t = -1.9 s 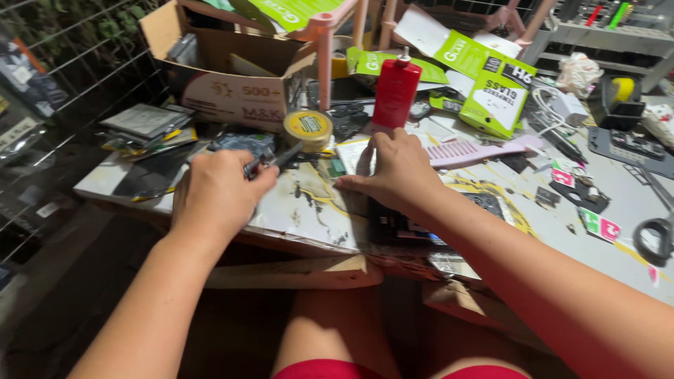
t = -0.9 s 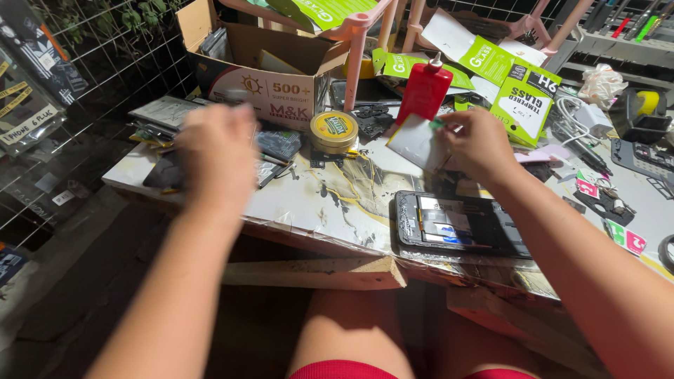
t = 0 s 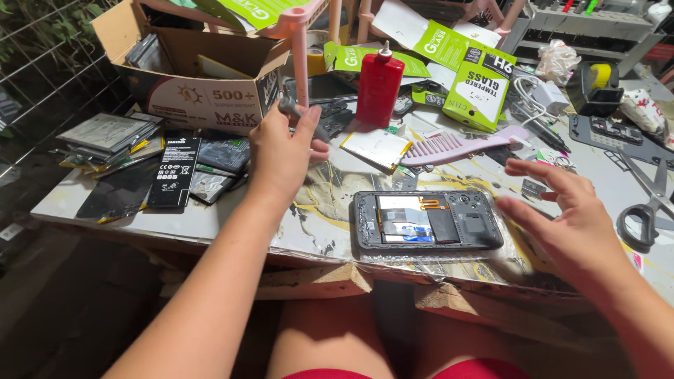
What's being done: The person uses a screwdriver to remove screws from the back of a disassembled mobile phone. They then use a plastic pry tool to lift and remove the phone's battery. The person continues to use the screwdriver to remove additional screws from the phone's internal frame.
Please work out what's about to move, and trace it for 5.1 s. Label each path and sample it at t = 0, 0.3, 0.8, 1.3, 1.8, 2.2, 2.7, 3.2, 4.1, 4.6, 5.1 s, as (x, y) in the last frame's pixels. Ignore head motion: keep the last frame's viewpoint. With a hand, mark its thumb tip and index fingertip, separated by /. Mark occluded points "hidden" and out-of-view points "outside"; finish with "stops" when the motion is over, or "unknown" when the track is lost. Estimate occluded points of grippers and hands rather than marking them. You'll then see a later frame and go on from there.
grey precision screwdriver: (305, 121) (436, 155) (471, 178) (470, 178) (470, 180) (470, 177) (468, 179) (468, 179) (467, 179) (474, 178) (524, 156)
opened black smartphone: (427, 220) (427, 220) (428, 217) (429, 219) (429, 221) (430, 221) (429, 222) (429, 222) (427, 223) (428, 223) (368, 207)
left hand: (316, 108)/(312, 121) (442, 126)/(423, 139) (489, 151)/(465, 157) (485, 153)/(460, 158) (486, 154)/(461, 159) (485, 151)/(460, 157) (482, 150)/(456, 158) (481, 151)/(457, 158) (481, 151)/(456, 160) (489, 151)/(462, 157) (548, 171)/(517, 148)
right hand: (504, 208)/(511, 171) (490, 253)/(495, 189) (487, 251)/(496, 192) (486, 253)/(495, 196) (487, 254)/(495, 195) (487, 254)/(495, 195) (486, 253)/(494, 195) (485, 253)/(493, 195) (486, 253)/(493, 195) (486, 254)/(494, 195) (489, 252)/(504, 199)

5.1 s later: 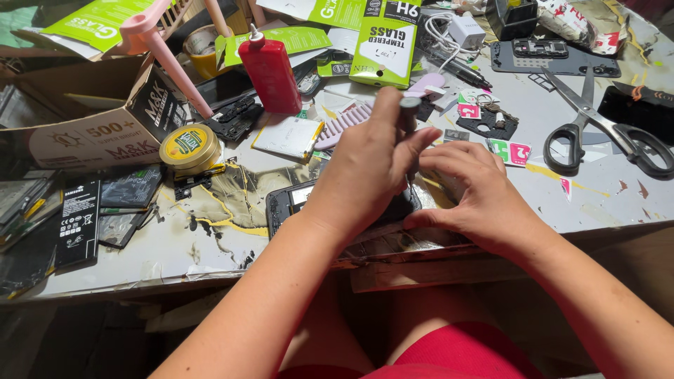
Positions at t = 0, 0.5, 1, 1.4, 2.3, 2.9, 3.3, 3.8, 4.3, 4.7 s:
grey precision screwdriver: (409, 121) (450, 117) hidden hidden hidden hidden hidden hidden hidden hidden
opened black smartphone: (295, 205) (299, 203) (382, 214) (281, 196) (295, 196) (310, 196) (281, 193) (279, 188) (273, 191) (283, 191)
left hand: (433, 131)/(400, 114) (458, 146)/(438, 116) (432, 156)/(431, 138) (449, 173)/(450, 156) (448, 180)/(450, 162) (464, 184)/(461, 169) (439, 168)/(433, 159) (427, 172)/(437, 145) (431, 166)/(430, 152) (446, 166)/(444, 150)
right hand: (415, 223)/(420, 165) (413, 227)/(421, 174) (415, 223)/(408, 174) (416, 219)/(411, 177) (411, 210)/(409, 158) (400, 204)/(393, 168) (416, 210)/(407, 173) (415, 212)/(404, 168) (405, 212)/(402, 172) (402, 208)/(404, 162)

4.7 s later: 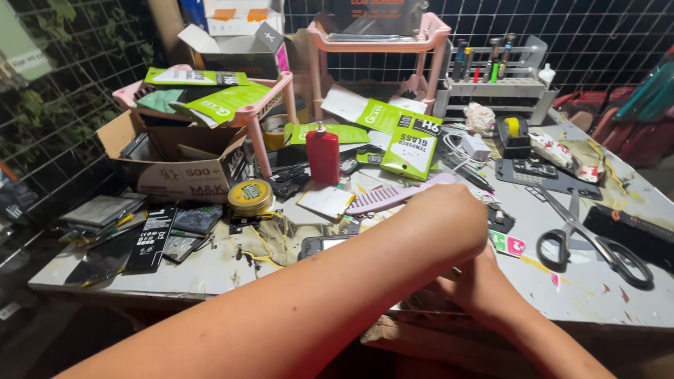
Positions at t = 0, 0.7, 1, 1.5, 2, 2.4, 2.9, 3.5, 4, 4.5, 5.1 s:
grey precision screwdriver: hidden hidden hidden (313, 214) (268, 202) (244, 206) (240, 212) (243, 212) (267, 231) (270, 235) (260, 231)
opened black smartphone: (324, 245) (331, 252) (336, 255) (372, 266) (352, 270) stops
left hand: (459, 246)/(458, 233) (462, 256)/(461, 241) (454, 257)/(452, 241) (336, 218)/(335, 213) (274, 198)/(277, 202) (244, 195)/(253, 207) (245, 202)/(241, 213) (250, 203)/(244, 214) (264, 221)/(273, 232) (268, 221)/(276, 235) (258, 221)/(271, 231)
right hand: (420, 276)/(425, 238) (435, 286)/(429, 246) (431, 284)/(426, 257) (411, 286)/(403, 255) (360, 299)/(355, 257) (360, 296)/(353, 268) (360, 292)/(352, 266) (361, 292)/(353, 266) (360, 290)/(352, 265) (362, 293)/(354, 268) (308, 283)/(306, 263)

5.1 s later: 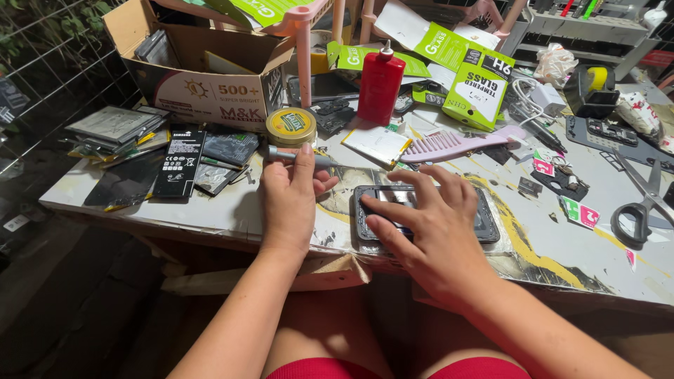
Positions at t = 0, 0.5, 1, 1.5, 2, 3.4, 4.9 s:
grey precision screwdriver: (305, 159) (306, 160) (318, 162) (310, 163) (332, 170) hidden hidden
left hand: (306, 147)/(317, 161) (308, 146)/(319, 164) (318, 147)/(328, 162) (315, 149)/(325, 161) (336, 155)/(341, 167) (367, 171)/(364, 172) (368, 180)/(361, 170)
right hand: (372, 227)/(366, 202) (364, 244)/(368, 209) (374, 185)/(372, 167) (364, 184)/(365, 171) (426, 242)/(430, 172) (429, 250)/(435, 185) (431, 251)/(439, 186)

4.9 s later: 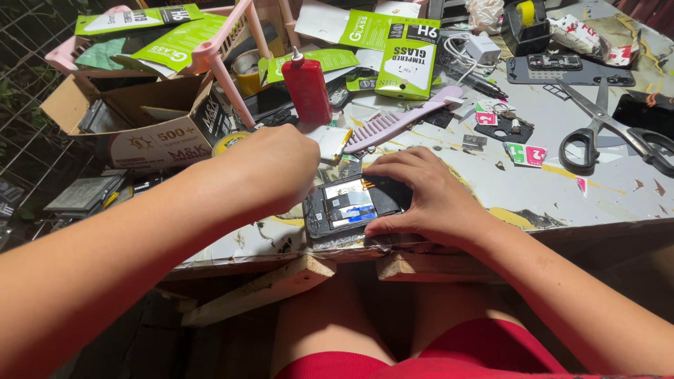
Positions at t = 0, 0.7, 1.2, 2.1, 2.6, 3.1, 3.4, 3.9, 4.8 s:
grey precision screwdriver: hidden (299, 190) (289, 189) (272, 188) (244, 204) (244, 204) (244, 204) (244, 204) (416, 66)
opened black smartphone: (364, 203) (366, 203) (367, 204) (382, 201) (393, 193) (388, 160) (393, 139) (377, 200) (432, 172)
black soldering iron: (478, 82) (478, 82) (478, 82) (478, 82) (478, 82) (478, 82) (478, 82) (483, 94) (483, 38)
left hand: (296, 186)/(291, 178) (302, 192)/(315, 168) (283, 191)/(304, 175) (295, 194)/(285, 176) (388, 239)/(374, 144) (387, 209)/(360, 142) (403, 149)/(421, 148) (360, 193)/(335, 157) (408, 101)/(399, 92)
right hand: (372, 234)/(367, 172) (373, 235)/(367, 173) (371, 235)/(366, 174) (426, 236)/(430, 157) (430, 224)/(414, 135) (430, 187)/(440, 91) (468, 132)/(426, 142) (490, 104)/(506, 94) (480, 117)/(487, 84)

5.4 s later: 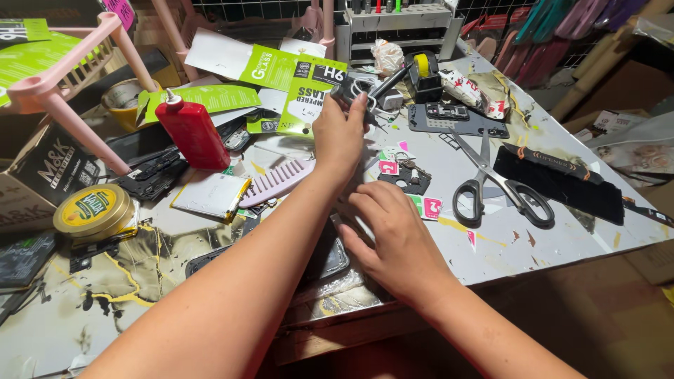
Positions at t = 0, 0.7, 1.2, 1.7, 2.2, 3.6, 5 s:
grey precision screwdriver: (353, 105) (354, 112) (362, 117) (288, 106) (33, 300) (27, 314) outside
opened black smartphone: (321, 258) (321, 258) (321, 258) (321, 258) (226, 297) (229, 300) (234, 298)
left hand: (363, 95)/(350, 108) (357, 95)/(342, 111) (368, 104)/(349, 118) (286, 77)/(298, 93) (75, 256)/(102, 262) (107, 243)/(119, 259) (155, 243)/(115, 245)
right hand: (344, 231)/(351, 202) (343, 228)/(349, 197) (343, 230)/(351, 199) (339, 241)/(342, 209) (212, 337)/(196, 287) (213, 342)/(197, 303) (215, 342)/(196, 305)

